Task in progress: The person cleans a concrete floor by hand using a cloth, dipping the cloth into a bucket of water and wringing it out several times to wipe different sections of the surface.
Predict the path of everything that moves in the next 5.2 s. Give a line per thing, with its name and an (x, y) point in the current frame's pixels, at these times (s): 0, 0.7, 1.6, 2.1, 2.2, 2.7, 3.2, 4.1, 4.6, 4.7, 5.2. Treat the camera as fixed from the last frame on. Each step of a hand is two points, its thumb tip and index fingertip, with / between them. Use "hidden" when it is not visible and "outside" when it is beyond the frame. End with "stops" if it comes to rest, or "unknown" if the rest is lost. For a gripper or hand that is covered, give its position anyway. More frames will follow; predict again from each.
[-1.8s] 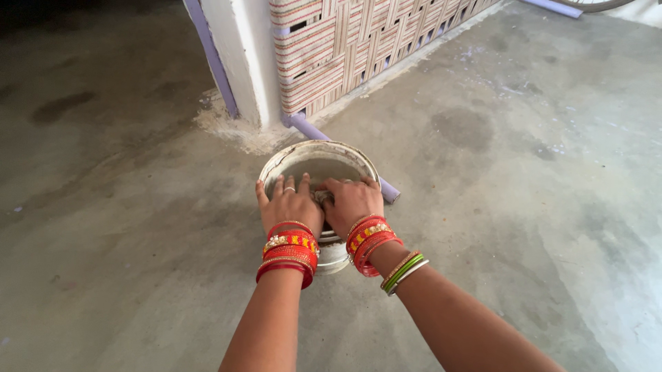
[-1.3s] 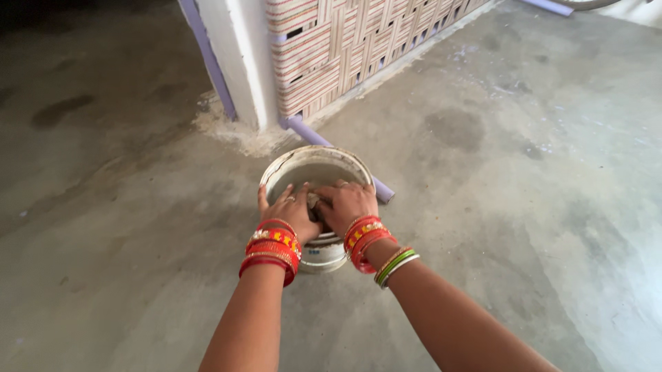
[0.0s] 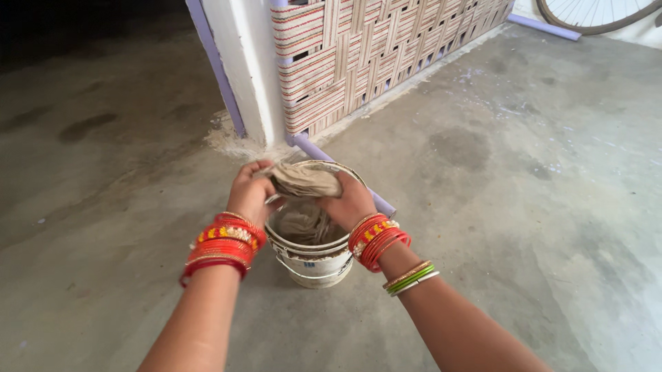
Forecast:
beige cleaning cloth: (303, 189) (313, 180) (308, 193) (309, 190) (308, 194) (308, 192) (304, 186) (319, 207) (299, 137) (293, 133) (303, 148)
left hand: (273, 189)/(269, 163) (321, 168)/(303, 165) (332, 213)/(307, 167) (294, 192)/(281, 160) (299, 187)/(285, 145) (288, 200)/(290, 166) (318, 205)/(296, 171) (320, 222)/(314, 205) (323, 156)/(293, 135) (323, 141)/(301, 121) (290, 152)/(291, 163)
right hand: (316, 199)/(323, 174) (308, 213)/(314, 191) (302, 176)/(305, 164) (356, 177)/(359, 162) (331, 195)/(340, 157) (314, 205)/(326, 174) (335, 193)/(321, 162) (328, 220)/(327, 194) (350, 168)/(342, 167) (346, 174)/(328, 182) (319, 155)/(308, 165)

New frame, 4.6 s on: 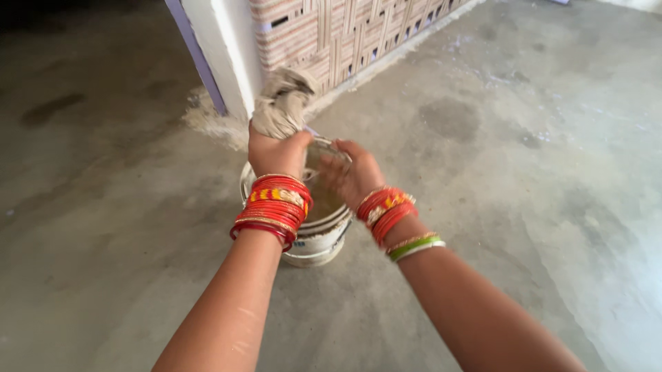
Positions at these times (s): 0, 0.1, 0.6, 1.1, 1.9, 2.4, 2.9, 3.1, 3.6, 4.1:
beige cleaning cloth: (281, 106) (274, 102) (286, 119) (285, 157) (331, 173) (399, 166) (331, 144) (245, 153) (58, 206) outside
white bucket with blue label: (302, 207) (302, 207) (302, 207) (302, 207) (351, 198) (412, 196) stops
left hand: (308, 127)/(274, 104) (307, 109)/(282, 89) (272, 123)/(275, 137) (273, 155)/(277, 168) (320, 175)/(322, 172) (398, 177)/(386, 170) (321, 140)/(322, 143) (231, 144)/(239, 151) (18, 185)/(17, 170) outside
right hand: (338, 140)/(330, 139) (335, 146)/(316, 156) (303, 124)/(293, 137) (294, 148)/(300, 164) (342, 170)/(354, 188) (424, 164)/(426, 187) (358, 132)/(356, 140) (274, 138)/(282, 149) (96, 198)/(107, 173) outside/(6, 238)

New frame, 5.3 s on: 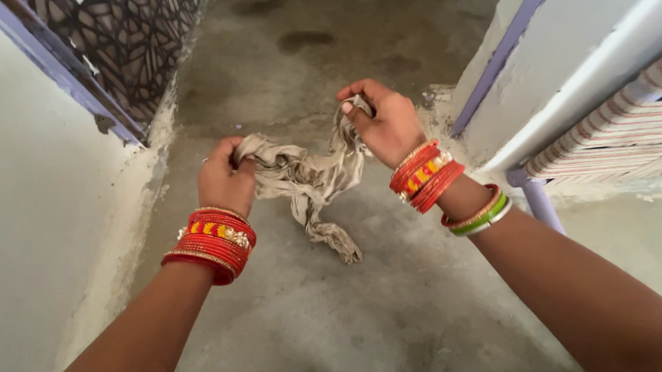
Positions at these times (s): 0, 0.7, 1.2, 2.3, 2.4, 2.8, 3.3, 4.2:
beige cleaning cloth: (307, 181) (309, 234) (353, 189) (254, 274) (284, 224) (387, 219) (268, 204) (417, 196)
left hand: (251, 158)/(248, 145) (250, 225)/(242, 201) (233, 220)/(216, 186) (196, 222)/(186, 203) (218, 224)/(207, 202) (265, 185)/(255, 173) (257, 170)/(250, 159) (302, 206)/(295, 164)
right hand: (349, 111)/(346, 102) (276, 267)/(283, 223) (328, 184)/(338, 154) (236, 275)/(215, 253) (273, 222)/(263, 197) (367, 224)/(377, 196) (254, 194)/(253, 162) (403, 183)/(420, 161)

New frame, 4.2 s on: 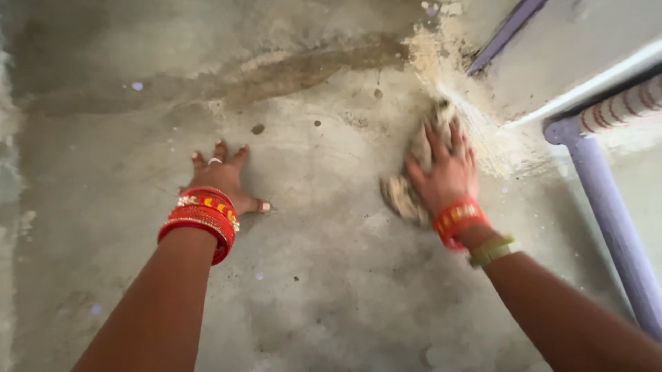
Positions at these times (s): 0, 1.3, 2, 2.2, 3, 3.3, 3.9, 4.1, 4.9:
beige cleaning cloth: (422, 170) (107, 288) outside outside (363, 249) (298, 294) (232, 276) (325, 176) (450, 187)
left hand: (266, 214)/(243, 146) outside outside outside (187, 331)/(175, 297) outside/(162, 337) (236, 326)/(209, 277) (306, 262)/(283, 216) (373, 231)/(369, 197)
right hand: (407, 160)/(429, 124) (48, 323)/(33, 263) outside outside (376, 221)/(363, 183) (295, 341)/(297, 285) (236, 301)/(220, 260) (328, 194)/(339, 150) (442, 212)/(478, 173)

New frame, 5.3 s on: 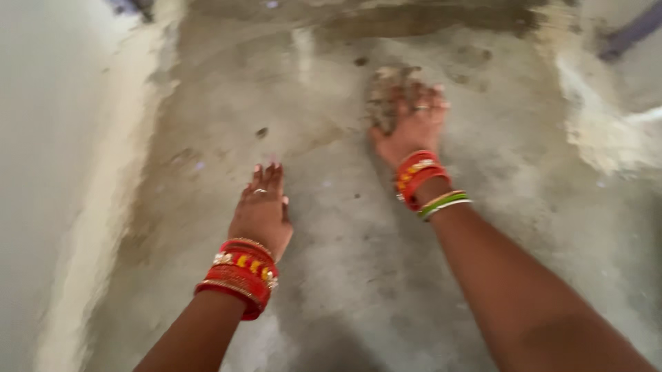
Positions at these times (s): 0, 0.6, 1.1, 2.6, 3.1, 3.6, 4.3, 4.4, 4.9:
beige cleaning cloth: (391, 101) (130, 362) (212, 295) outside outside (591, 337) (660, 292) outside (567, 204)
left hand: (279, 202)/(277, 166) outside/(71, 363) outside outside/(151, 354) outside/(339, 325) (373, 334)/(359, 286) (442, 315)/(445, 226) (437, 316)/(444, 223) (434, 307)/(439, 214)
right hand: (371, 129)/(400, 85) outside/(112, 365) (237, 317)/(206, 297) outside outside outside/(322, 337) (623, 299)/outside (629, 257)/outside (538, 230)/(579, 201)

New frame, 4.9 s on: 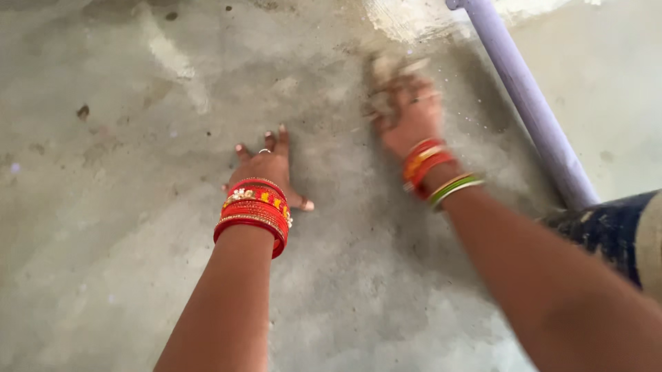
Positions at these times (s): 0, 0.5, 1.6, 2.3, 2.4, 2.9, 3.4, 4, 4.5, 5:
beige cleaning cloth: (391, 88) (102, 369) (203, 362) outside outside outside outside (337, 342) outside outside
left hand: (308, 210)/(279, 127) outside/(9, 354) outside outside outside outside outside outside outside outside
right hand: (377, 115)/(393, 78) outside/(109, 361) outside/(138, 335) outside outside outside outside (307, 363)/(294, 305) outside outside

